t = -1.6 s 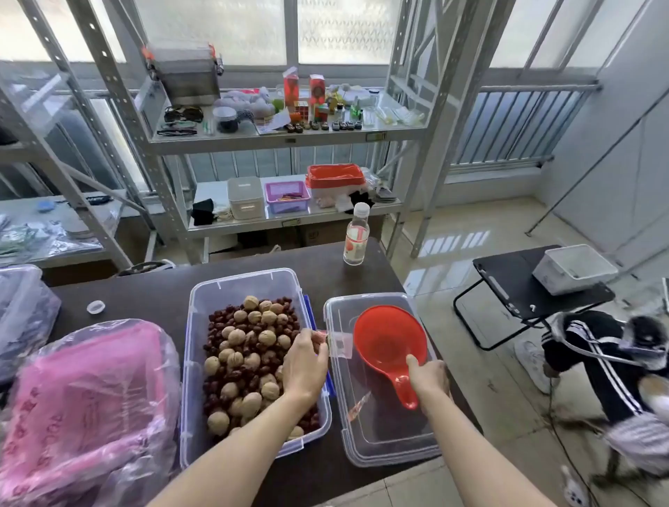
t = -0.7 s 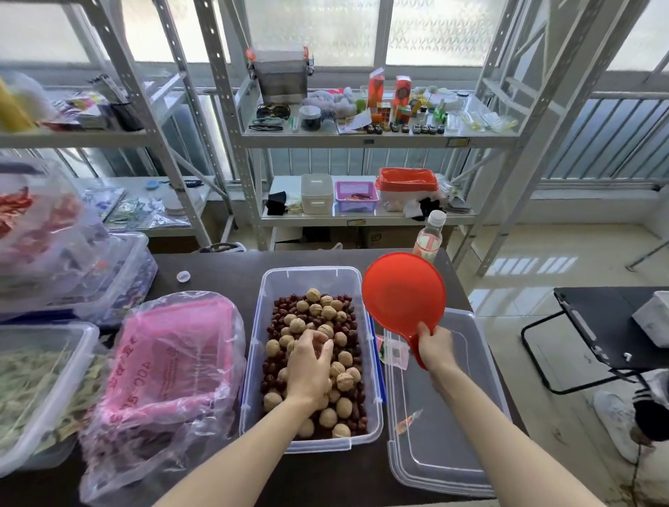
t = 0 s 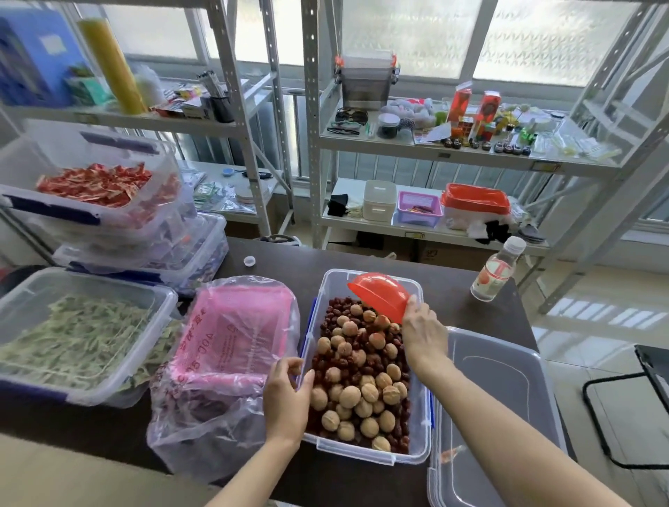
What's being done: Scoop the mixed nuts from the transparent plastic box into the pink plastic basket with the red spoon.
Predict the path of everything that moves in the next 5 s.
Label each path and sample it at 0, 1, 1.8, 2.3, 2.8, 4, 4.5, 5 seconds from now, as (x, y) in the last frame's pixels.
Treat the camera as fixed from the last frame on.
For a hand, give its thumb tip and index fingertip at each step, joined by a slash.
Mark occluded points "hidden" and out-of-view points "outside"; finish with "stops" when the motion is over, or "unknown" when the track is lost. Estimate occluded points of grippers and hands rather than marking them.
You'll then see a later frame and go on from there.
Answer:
red plastic scoop: (380, 296) (377, 333) (346, 297) (261, 313) (242, 338) (348, 287) (365, 327) (353, 331)
left hand: (312, 373)/(305, 364) (302, 380)/(303, 382) (234, 375)/(233, 382) (228, 370)/(227, 381) (232, 375)/(227, 379) (307, 356)/(298, 358) (306, 368)/(307, 381) (307, 369)/(308, 375)
right hand: (416, 319)/(418, 292) (389, 376)/(382, 377) (359, 328)/(360, 336) (288, 336)/(284, 347) (285, 345)/(277, 342) (374, 316)/(376, 295) (392, 363)/(399, 327) (383, 370)/(379, 349)

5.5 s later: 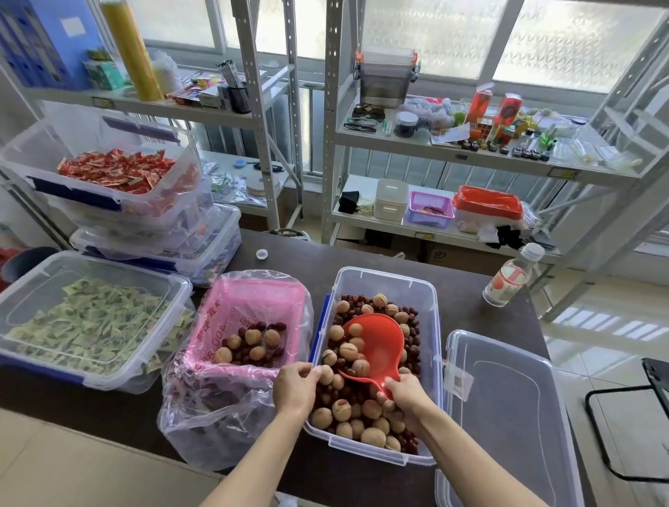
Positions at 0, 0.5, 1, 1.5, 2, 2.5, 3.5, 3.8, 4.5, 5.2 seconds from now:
red plastic scoop: (373, 348) (379, 333) (322, 303) (273, 322) (256, 317) (263, 302) (387, 317) (381, 320) (359, 351) (365, 365)
left hand: (321, 366)/(320, 368) (320, 364)/(318, 367) (277, 354)/(280, 353) (241, 372)/(242, 385) (250, 365)/(246, 370) (241, 368)/(243, 373) (313, 386)/(309, 387) stops
right hand: (390, 382)/(384, 389) (394, 368)/(391, 376) (346, 335)/(344, 347) (305, 344)/(304, 358) (303, 332)/(288, 311) (311, 316)/(298, 285) (427, 350)/(423, 313) (422, 345)/(414, 313) (391, 390)/(387, 378) (386, 406)/(382, 407)

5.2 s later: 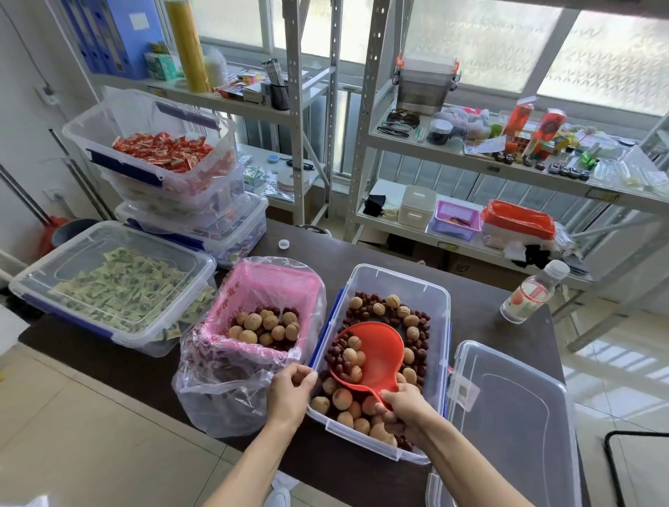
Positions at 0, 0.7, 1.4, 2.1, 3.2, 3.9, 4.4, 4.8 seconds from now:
red plastic scoop: (369, 358) (372, 309) (288, 288) (280, 289) (367, 272) (400, 333) (400, 368) (378, 370)
left hand: (315, 374)/(316, 376) (304, 361)/(304, 363) (251, 343)/(252, 354) (261, 351)/(256, 354) (288, 346)/(282, 345) (321, 365)/(319, 364) stops
right hand: (386, 401)/(382, 400) (385, 347)/(384, 357) (314, 320)/(305, 328) (315, 318)/(308, 299) (403, 309)/(399, 275) (449, 343)/(433, 316) (451, 391)/(439, 392) (414, 395)/(412, 399)

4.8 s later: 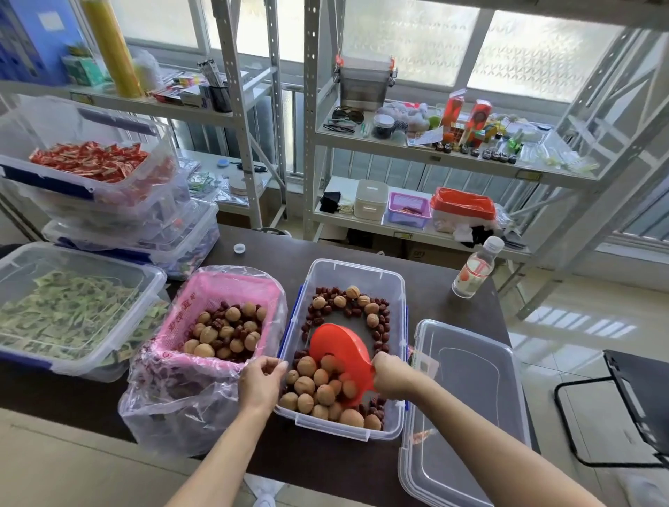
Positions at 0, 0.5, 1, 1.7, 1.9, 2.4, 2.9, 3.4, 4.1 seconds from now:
red plastic scoop: (342, 359) (344, 356) (354, 344) (303, 292) (275, 290) (237, 294) (226, 283) (239, 263) (339, 270)
left hand: (286, 363)/(285, 365) (286, 364)/(285, 366) (285, 364)/(283, 365) (254, 351)/(253, 354) (221, 356)/(220, 361) (203, 357)/(210, 370) (210, 358)/(213, 370) (203, 359)/(206, 370) (262, 340)/(258, 348)
right hand: (377, 377)/(376, 381) (371, 385)/(367, 389) (381, 375)/(379, 378) (329, 322)/(331, 324) (301, 322)/(298, 324) (268, 319)/(263, 324) (276, 298)/(259, 272) (285, 287)/(273, 254) (369, 305)/(365, 273)

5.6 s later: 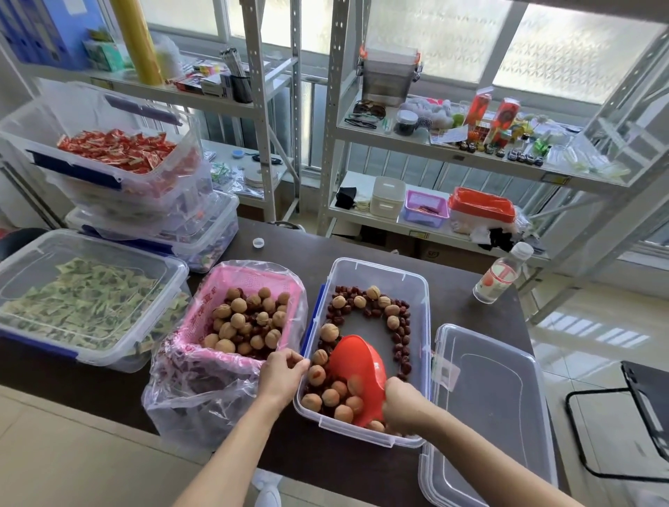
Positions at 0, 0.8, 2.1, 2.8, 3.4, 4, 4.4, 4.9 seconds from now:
red plastic scoop: (359, 376) (353, 364) (307, 297) (251, 293) (248, 290) (274, 263) (355, 253) (383, 285)
left hand: (308, 359)/(307, 364) (307, 361)/(306, 366) (247, 345)/(247, 350) (229, 353)/(231, 364) (231, 353)/(233, 365) (228, 343)/(220, 351) (299, 335)/(295, 339) (312, 347)/(307, 342)
right hand: (390, 403)/(389, 405) (374, 399)/(379, 403) (331, 329)/(334, 333) (295, 311)/(283, 310) (307, 295)/(279, 269) (326, 286)/(307, 252) (395, 289)/(387, 251) (428, 308)/(423, 297)

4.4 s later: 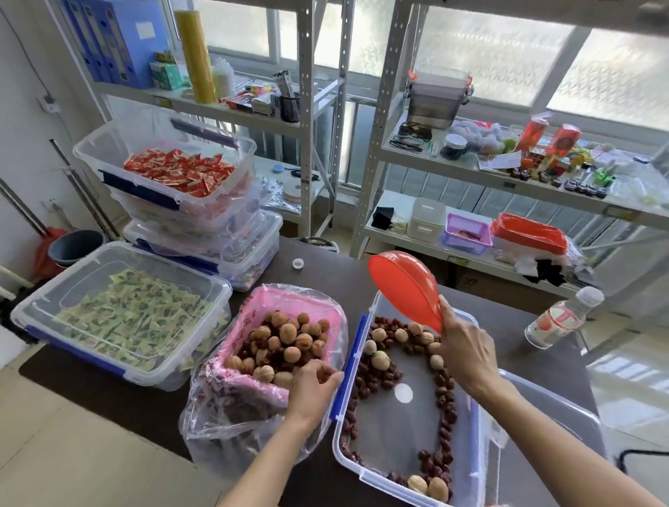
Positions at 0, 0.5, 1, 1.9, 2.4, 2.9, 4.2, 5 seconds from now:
red plastic scoop: (407, 290) (433, 325) (427, 332) (399, 363) (392, 390) (404, 392) (296, 312) (294, 293)
left hand: (343, 373)/(339, 377) (355, 387)/(350, 380) (355, 387)/(352, 382) (357, 387)/(352, 381) (357, 388)/(352, 383) (356, 388)/(353, 383) (265, 381)/(267, 395) (265, 381)/(264, 395)
right hand: (451, 334)/(443, 291) (485, 357)/(478, 342) (459, 367)/(459, 333) (417, 420)/(413, 396) (410, 447)/(401, 450) (415, 449)/(419, 448) (328, 350)/(317, 343) (343, 327)/(328, 288)

